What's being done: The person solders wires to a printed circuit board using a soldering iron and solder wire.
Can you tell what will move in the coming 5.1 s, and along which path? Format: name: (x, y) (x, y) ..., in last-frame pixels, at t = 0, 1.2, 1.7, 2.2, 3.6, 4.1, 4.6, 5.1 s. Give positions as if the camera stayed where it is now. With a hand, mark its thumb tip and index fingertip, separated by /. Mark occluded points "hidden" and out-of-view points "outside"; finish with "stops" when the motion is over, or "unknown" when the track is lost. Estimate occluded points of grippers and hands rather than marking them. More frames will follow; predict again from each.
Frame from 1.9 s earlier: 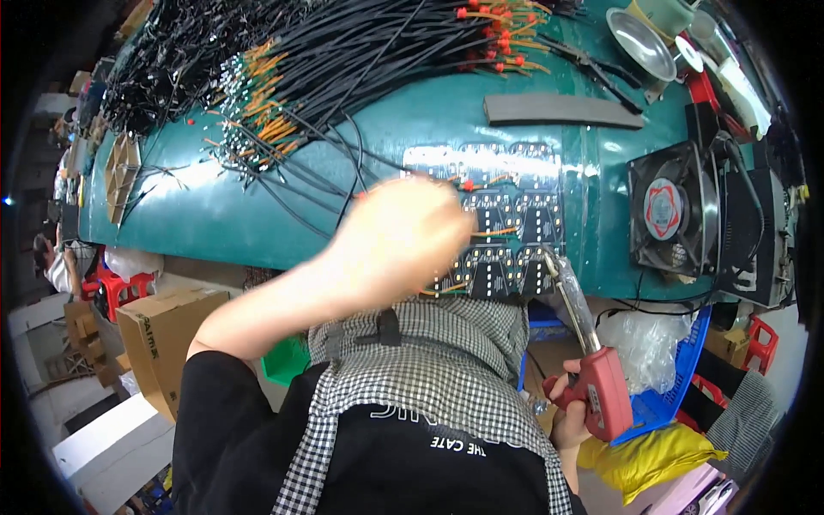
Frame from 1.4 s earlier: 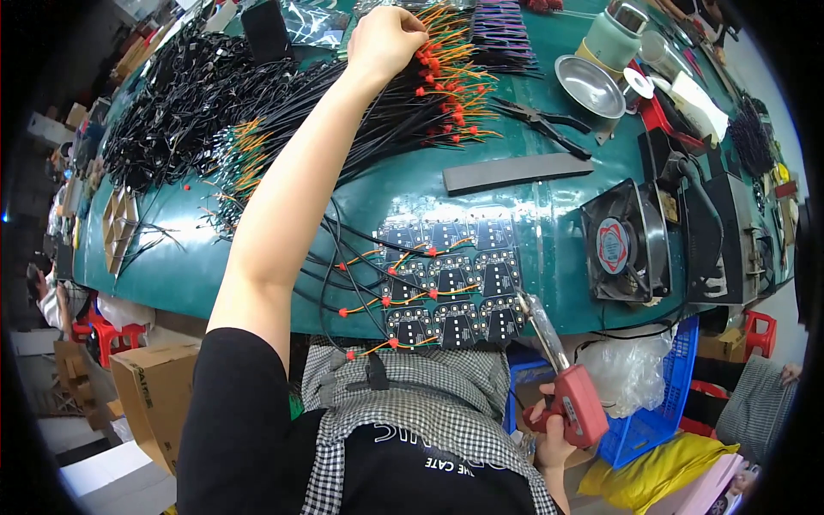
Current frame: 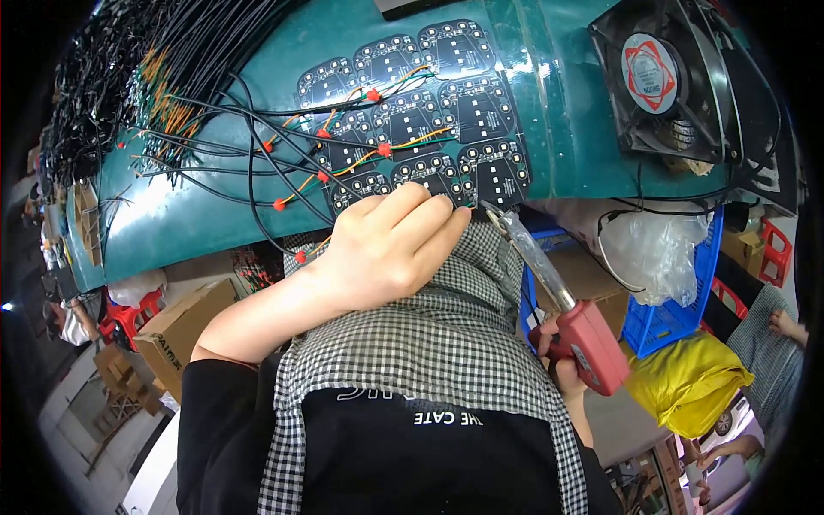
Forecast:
red soldering gun: (577, 322) (584, 320) (575, 314) (578, 320) (657, 259) (662, 274) (634, 229) (603, 309)
circuit board panel with wires attached: (409, 122) (409, 122) (409, 122) (409, 122) hidden hidden (131, 436) (251, 259)
left hand: (429, 240)/(456, 209) (433, 221)/(455, 204) stops
right hand: (558, 368)/(552, 312) (569, 362)/(554, 318) (541, 361)/(558, 310) (533, 357)/(552, 312) (653, 286)/(635, 229) (657, 282)/(640, 223) (671, 222)/(652, 156) (660, 288)/(659, 196)

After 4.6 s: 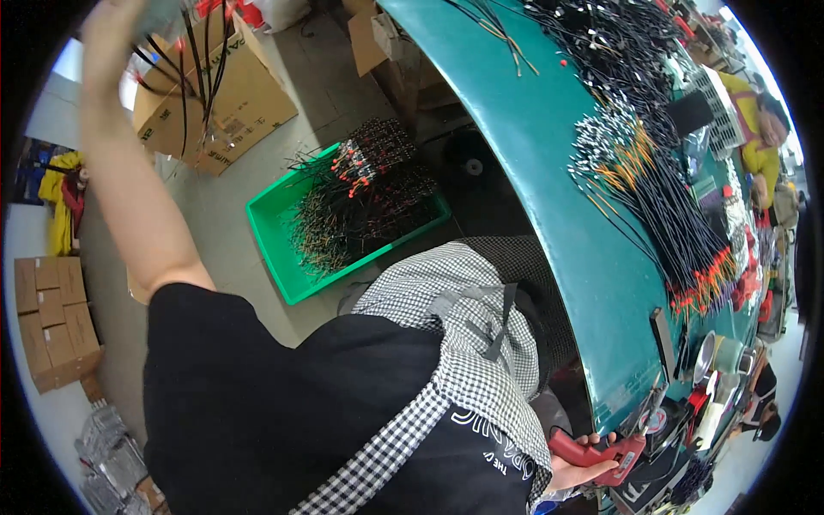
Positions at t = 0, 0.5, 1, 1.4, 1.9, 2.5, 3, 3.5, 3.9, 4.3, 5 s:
red soldering gun: (623, 453) (619, 463) (608, 460) (611, 451) (632, 479) (635, 479) (639, 472) (627, 465) (643, 456) stops
circuit board panel with wires attached: (157, 15) (360, 156) (366, 151) hidden hidden hidden hidden hidden hidden hidden hidden
stack of black circuit board panels: (731, 228) (731, 228) (731, 228) (731, 228) (731, 228) (731, 228) (718, 221) (712, 217) (709, 188) (719, 236) (728, 233)
left hand: outside (376, 165)/(372, 160) (353, 163)/(350, 150) (520, 61)/(533, 52) (663, 233)/(701, 208) (668, 247)/(704, 237) (725, 196)/(698, 180) (722, 189)/(693, 182) (713, 152)/(698, 155) (726, 186)/(708, 184) (744, 201)/(727, 215)
right hand: (619, 464)/(621, 444) (615, 475)/(625, 454) (593, 476)/(599, 452) (595, 463)/(604, 441) (623, 493)/(628, 468) (624, 495)/(630, 474) (633, 485)/(637, 462) (629, 473)/(625, 462) (645, 446)/(640, 442) (698, 437)/(685, 440) (731, 257)/(717, 252)

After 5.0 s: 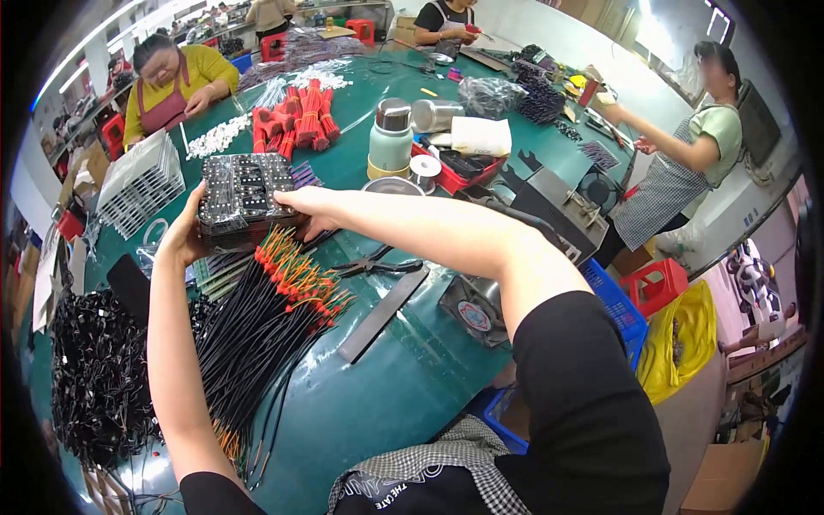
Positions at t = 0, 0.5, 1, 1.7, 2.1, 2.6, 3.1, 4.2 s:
stack of black circuit board panels: (247, 196) (209, 135) (291, 415) (353, 454) (351, 452) (350, 453) (344, 444) (351, 456)
narrow clear plastic strip: hidden hidden (337, 365) (400, 399) (301, 364) (266, 369) stops
clear plastic wrap: hidden hidden (275, 419) (330, 465) (328, 459) (331, 475) (318, 500) (221, 405)
left hand: (202, 183)/(227, 203) (149, 165)/(170, 160) (256, 443)/(265, 420) (330, 486)/(328, 470) (330, 486)/(327, 469) (326, 485)/(330, 466) (330, 484)/(332, 466) (336, 487)/(299, 449)
right hand: (270, 195)/(272, 209) (263, 145)/(274, 97) (403, 440)/(383, 448) (451, 379)/(447, 381) (301, 387)/(285, 345) (390, 507)/(384, 505) outside/(355, 514) (351, 437)/(301, 407)

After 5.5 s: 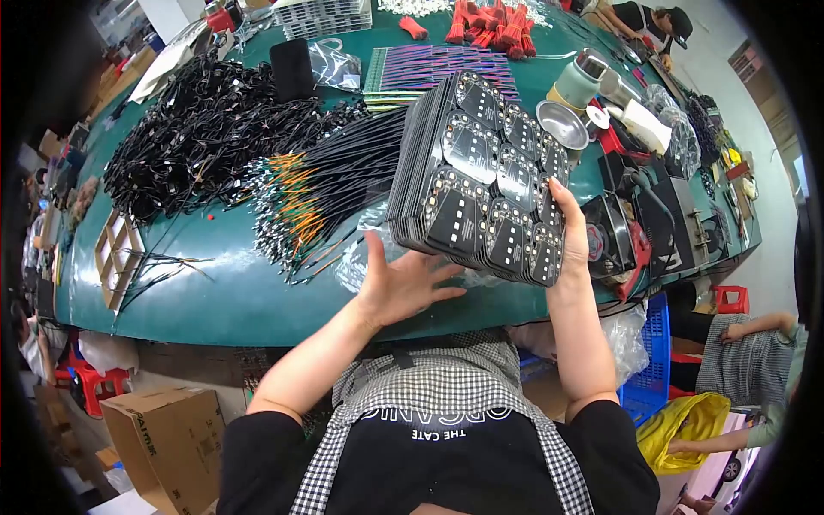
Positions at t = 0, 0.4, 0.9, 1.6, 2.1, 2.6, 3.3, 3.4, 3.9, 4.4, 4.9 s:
stack of black circuit board panels: (487, 180) (464, 185) (459, 243) (455, 256) (446, 250) (443, 256) (447, 257) (448, 255) (453, 248) (477, 226) (478, 227)
flat gray metal bar: (509, 209) (509, 209) (509, 209) (509, 209) (509, 209) (555, 204) (538, 171) (540, 173) (538, 209) (546, 193) (539, 196)
clear plastic wrap: (360, 251) (453, 299) (212, 295) (236, 316) (250, 330) (313, 283) (315, 278) (316, 278) (317, 276) (343, 250) (352, 239)
left hand: (413, 248)/(463, 239) (449, 270)/(456, 286) (165, 283)/(188, 291) (220, 306)/(232, 303) (298, 284)/(304, 274) (402, 252)/(393, 230) (403, 241)/(399, 233) (403, 239)/(399, 231) (401, 225)/(396, 224) (432, 205)/(425, 209) (433, 215)/(418, 220)
right hand: (552, 181)/(520, 173) (534, 184)/(502, 175) (508, 226)/(493, 224) (494, 231)/(490, 232) (481, 226)/(478, 220) (499, 193)/(488, 193) (531, 172)/(519, 146) (535, 174)/(522, 149) (542, 201)/(528, 191) (552, 191)/(538, 178) (547, 194)/(542, 185)

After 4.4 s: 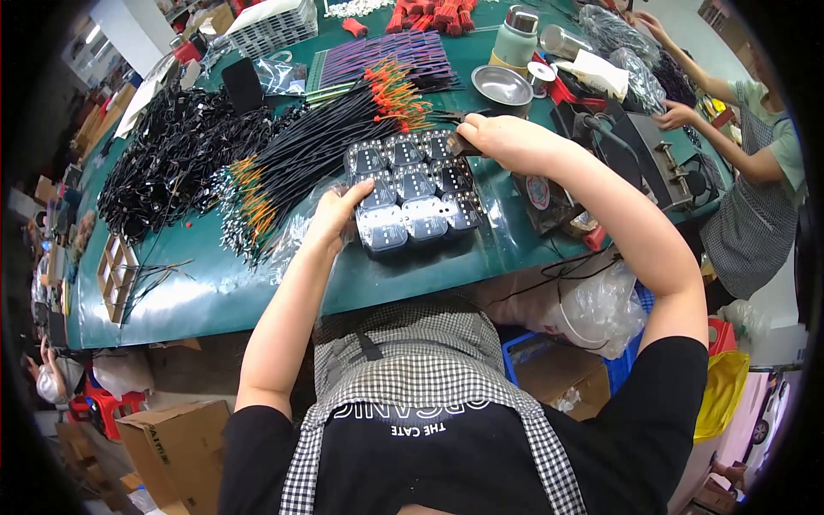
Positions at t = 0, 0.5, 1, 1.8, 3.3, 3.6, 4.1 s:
flat gray metal bar: (471, 144) (475, 155) (477, 153) (475, 159) (490, 152) stops
clear plastic wrap: (299, 234) (305, 223) (301, 215) (307, 234) (401, 328) (397, 328) (615, 310)
left hand: (371, 180)/(371, 186) (373, 189)/(367, 198) (375, 192)/(353, 191) (387, 210)/(368, 209) (404, 351)/(386, 351) (404, 318)/(375, 322) (518, 348)/(537, 311)
right hand: (492, 147)/(473, 136) (491, 152)/(485, 145) (495, 157)/(480, 146) (489, 164)/(476, 148) (416, 353)/(381, 303) (412, 331)/(397, 272) (600, 311)/(599, 311)

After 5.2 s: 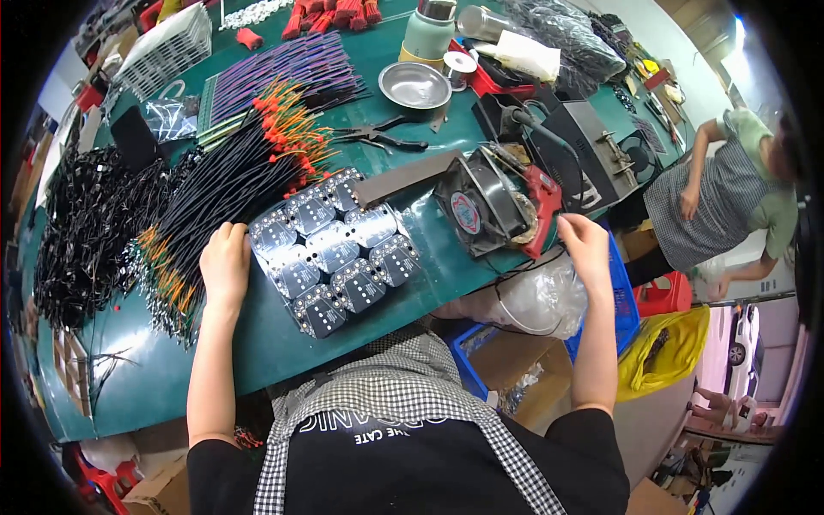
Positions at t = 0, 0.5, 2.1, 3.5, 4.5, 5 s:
red soldering gun: (539, 191) (548, 193) (791, 291) (408, 289) (403, 276) (406, 286)
left hand: (244, 241)/(242, 231) (224, 264)/(225, 236) (248, 239)/(246, 235) (274, 265)/(267, 263) (267, 266)/(257, 260) (272, 270)/(267, 267)
right hand: (560, 219)/(562, 222) (547, 206)/(543, 214) (789, 289)/(794, 228) (403, 338)/(407, 306) (403, 324)/(403, 280) (402, 333)/(406, 284)

